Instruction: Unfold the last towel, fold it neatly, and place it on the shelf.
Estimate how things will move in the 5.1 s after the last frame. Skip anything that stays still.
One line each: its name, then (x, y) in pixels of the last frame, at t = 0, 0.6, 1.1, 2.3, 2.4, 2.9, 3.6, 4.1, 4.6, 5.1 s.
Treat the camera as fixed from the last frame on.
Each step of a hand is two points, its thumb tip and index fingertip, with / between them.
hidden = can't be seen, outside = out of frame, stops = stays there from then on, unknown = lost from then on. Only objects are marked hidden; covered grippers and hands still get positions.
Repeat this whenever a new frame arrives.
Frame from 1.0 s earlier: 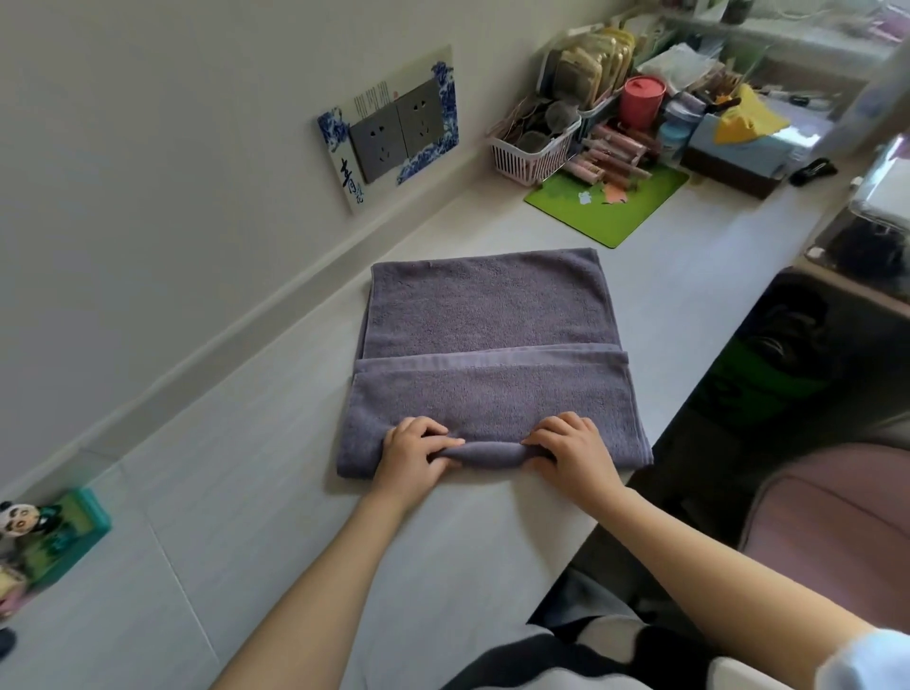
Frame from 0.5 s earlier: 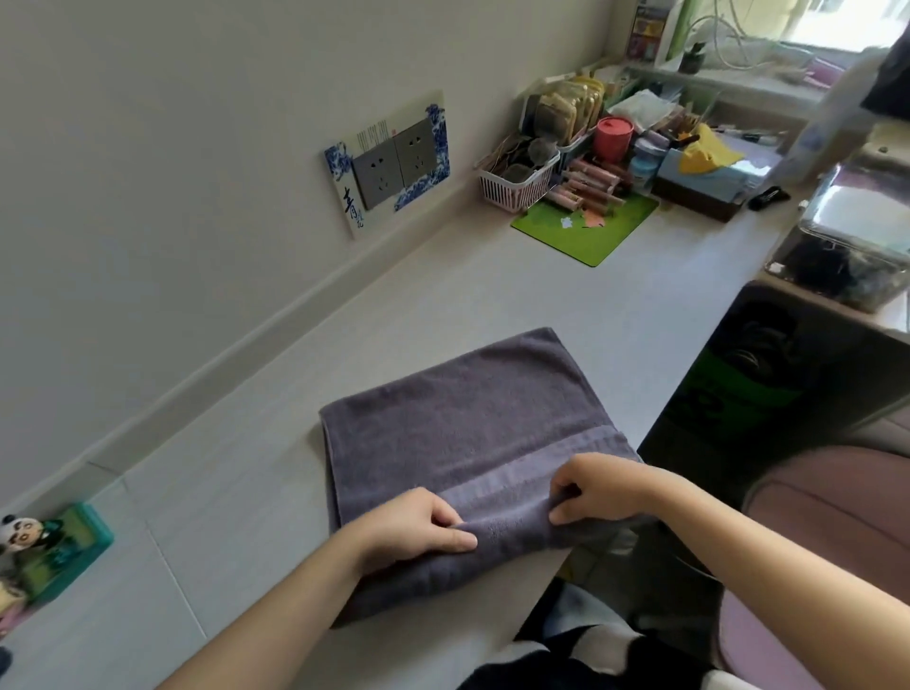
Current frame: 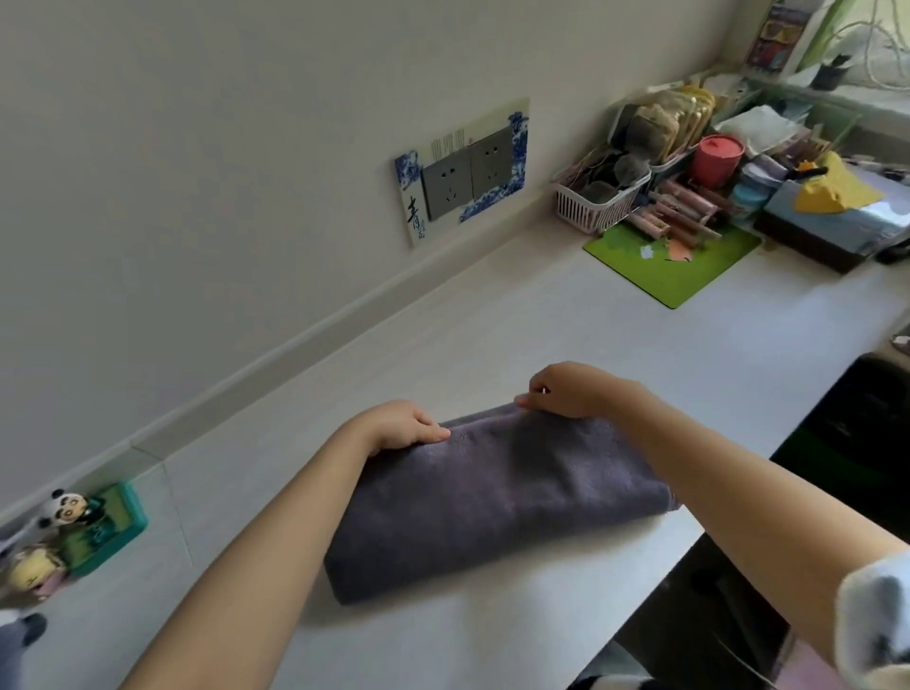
purple-gray towel: (498, 495) (500, 471) (499, 471) (535, 467) (540, 464) (604, 438) (603, 434) (592, 436) (516, 482) (170, 562)
left hand: (449, 428)/(441, 446) (447, 410)/(432, 413) (439, 465)/(415, 435) (453, 444)/(424, 430) (481, 433)/(447, 422) (622, 384)/(578, 382) (586, 424)/(561, 397) (570, 424)/(531, 395) (496, 497)/(478, 506) (93, 638)/(114, 609)
right hand: (513, 394)/(541, 406) (539, 391)/(539, 377) (537, 438)/(542, 403) (506, 466)/(492, 453) (511, 453)/(484, 453) (663, 402)/(631, 423) (642, 420)/(637, 412) (633, 419)/(637, 410) (546, 450)/(538, 454) (255, 508)/(229, 469)

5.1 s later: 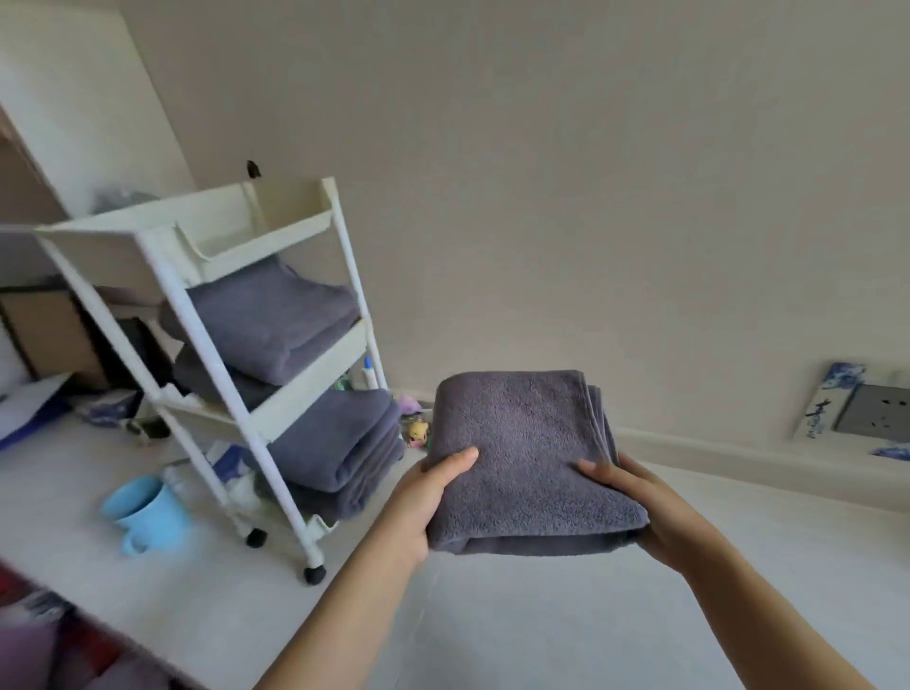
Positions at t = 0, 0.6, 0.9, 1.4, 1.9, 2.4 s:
purple-gray towel: (526, 461) (340, 171) (231, 112) (218, 175) (220, 198) (214, 203)
left hand: (492, 458)/(480, 460) (285, 167)/(283, 184) (169, 94)/(171, 138) (198, 164)/(90, 136) (159, 143)/(106, 130) (125, 172)/(146, 183)
right hand: (590, 471)/(573, 448) (406, 157)/(395, 178) (324, 17)/(316, 76) (261, 133)/(278, 110) (263, 149)/(289, 152) (265, 140)/(277, 152)

